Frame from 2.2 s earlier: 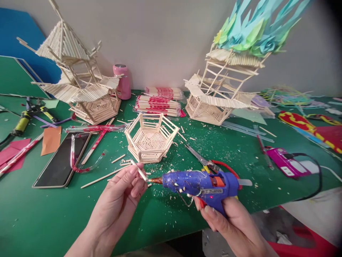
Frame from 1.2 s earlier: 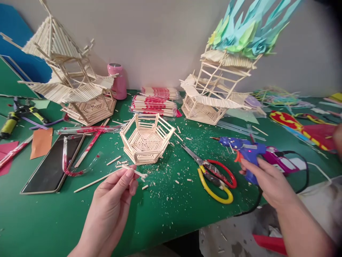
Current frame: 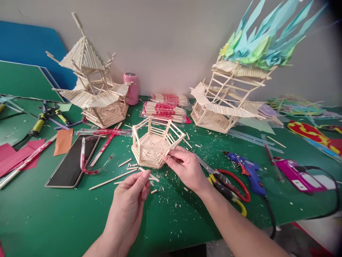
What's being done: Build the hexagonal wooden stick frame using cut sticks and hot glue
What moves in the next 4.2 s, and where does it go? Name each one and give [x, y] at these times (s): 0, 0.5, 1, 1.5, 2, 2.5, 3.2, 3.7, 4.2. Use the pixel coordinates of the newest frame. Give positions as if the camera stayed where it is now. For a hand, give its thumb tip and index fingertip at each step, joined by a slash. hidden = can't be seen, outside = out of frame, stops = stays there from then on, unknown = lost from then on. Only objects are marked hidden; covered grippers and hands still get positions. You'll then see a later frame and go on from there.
short cut wooden stick: [150, 176] [148, 147] [152, 145] [152, 144] [151, 144] [151, 144] [151, 145] [151, 146] hidden
hexagonal wooden stick frame: [156, 145] [154, 135] [156, 135] stops
left hand: [152, 172]/[150, 176] [148, 145]/[146, 158] [151, 142]/[146, 152] [150, 141]/[147, 150] [150, 141]/[146, 150] [151, 142]/[147, 151] [150, 143]/[146, 151] [150, 143]/[146, 153] [147, 151]/[143, 156]
right hand: [165, 156]/[160, 159] [160, 144]/[157, 150] [160, 145]/[158, 150] [159, 144]/[157, 150] [159, 145]/[157, 151] [159, 145]/[158, 152] [158, 145]/[157, 152] [159, 145]/[157, 153] [166, 141]/[164, 149]

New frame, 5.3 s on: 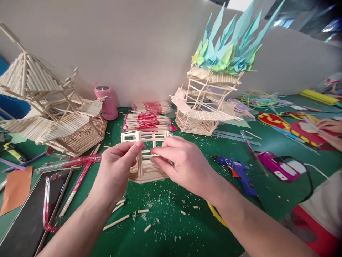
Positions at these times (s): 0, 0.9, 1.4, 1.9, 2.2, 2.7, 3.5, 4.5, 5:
left hand: [144, 141]/[145, 151] [145, 140]/[144, 148] [147, 141]/[146, 148] [148, 142]/[145, 149] [148, 142]/[145, 149] [146, 143]/[144, 151] [145, 144]/[144, 151] [143, 144]/[140, 148] [132, 140]/[131, 149]
right hand: [153, 157]/[152, 159] [152, 157]/[155, 163] [153, 158]/[156, 164] [154, 158]/[157, 165] [154, 156]/[158, 165] [152, 155]/[156, 162] [153, 159]/[159, 168] [175, 149]/[172, 151] [153, 148]/[164, 159]

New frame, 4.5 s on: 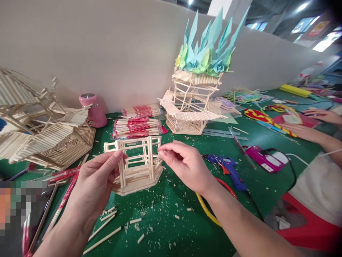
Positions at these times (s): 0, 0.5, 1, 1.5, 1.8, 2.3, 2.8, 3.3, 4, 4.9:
hexagonal wooden stick frame: [135, 166] [132, 164] [131, 162] [131, 164] [130, 164] [131, 165] [131, 165] [130, 167] [130, 168] [133, 183]
left hand: [126, 152]/[125, 157] [114, 150]/[116, 158] [117, 174]/[124, 169] [125, 173]/[130, 170] [121, 174]/[129, 171] [121, 176]/[128, 174] [122, 176]/[129, 174] [114, 180]/[120, 166] [122, 193]/[114, 176] [130, 220]/[120, 201]
right hand: [161, 154]/[159, 156] [139, 155]/[151, 165] [135, 152]/[147, 163] [130, 155]/[141, 166] [129, 156]/[142, 167] [131, 157]/[145, 168] [131, 158]/[146, 169] [134, 158]/[148, 169] [142, 157]/[151, 169] [151, 178]/[148, 183]

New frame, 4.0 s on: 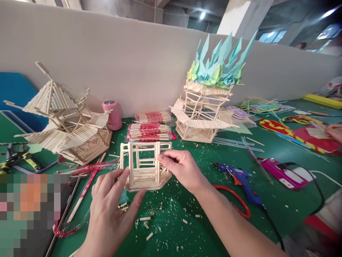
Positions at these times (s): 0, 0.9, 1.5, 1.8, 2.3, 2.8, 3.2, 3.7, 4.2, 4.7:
hexagonal wooden stick frame: [145, 166] [147, 180] [145, 181] [145, 179] [145, 178] [149, 165] [150, 165] [149, 164] [150, 167] [150, 167]
left hand: [137, 188]/[133, 171] [143, 213]/[137, 193] [143, 228]/[140, 205] [142, 222]/[139, 204] [139, 206]/[140, 210] [139, 173]/[139, 176] [141, 171]/[140, 174] [141, 170]/[139, 173] [146, 172]/[143, 180] [133, 177]/[131, 172]
right hand: [156, 157]/[164, 169] [163, 177]/[160, 182] [163, 195]/[159, 197] [169, 196]/[163, 188] [163, 193]/[160, 196] [163, 160]/[173, 175] [160, 161]/[166, 171] [161, 161]/[166, 170] [165, 165]/[164, 169] [167, 165]/[166, 170]

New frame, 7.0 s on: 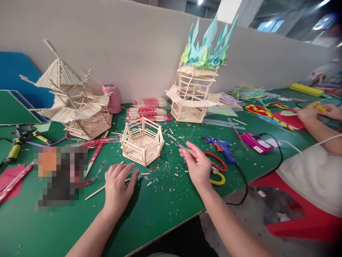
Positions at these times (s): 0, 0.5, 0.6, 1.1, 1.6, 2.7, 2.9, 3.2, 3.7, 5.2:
blue hot glue gun: [221, 146] [221, 146] [221, 146] [221, 146] [221, 146] [221, 146] [221, 146] [221, 146] [221, 146] [212, 137]
hexagonal wooden stick frame: [142, 143] [142, 143] [142, 143] [142, 143] [144, 142] [146, 135] stops
scissors with red and yellow handles: [210, 165] [210, 165] [210, 165] [210, 165] [210, 165] [210, 165] [210, 165] [210, 165] [201, 161] [203, 153]
left hand: [135, 171]/[135, 167] [127, 169]/[128, 164] [128, 169]/[129, 164] [131, 170]/[129, 166] [148, 162]/[143, 168] [131, 143]/[130, 148] [130, 145]/[128, 145] [124, 163]/[121, 161] [140, 159]/[135, 157] [108, 173]/[108, 171]
right hand: [185, 151]/[186, 143] [189, 156]/[182, 148] [188, 156]/[183, 149] [186, 153]/[181, 146] [169, 137]/[161, 132] [167, 141]/[157, 139] [180, 142]/[172, 135] [199, 146]/[191, 141] [210, 168]/[204, 157] [219, 143]/[220, 141]

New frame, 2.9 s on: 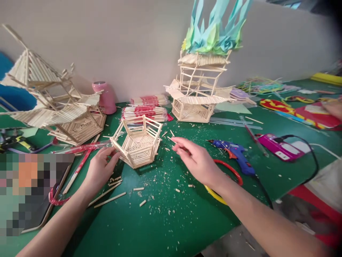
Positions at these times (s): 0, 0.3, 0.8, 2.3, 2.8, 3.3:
blue hot glue gun: [235, 152] [235, 152] [235, 152] [221, 141] [224, 140] [224, 140]
scissors with red and yellow handles: [216, 176] [216, 176] [209, 172] [211, 161] stops
left hand: [120, 153]/[119, 152] [108, 178]/[108, 173] [131, 170]/[127, 167] [87, 193]/[90, 187] [99, 198]/[104, 196] [118, 190]/[122, 187]
right hand: [180, 149]/[170, 141] [206, 156]/[194, 148] [219, 182]/[212, 166] [230, 148]/[231, 144] [181, 167]/[174, 162] [164, 173]/[157, 168]

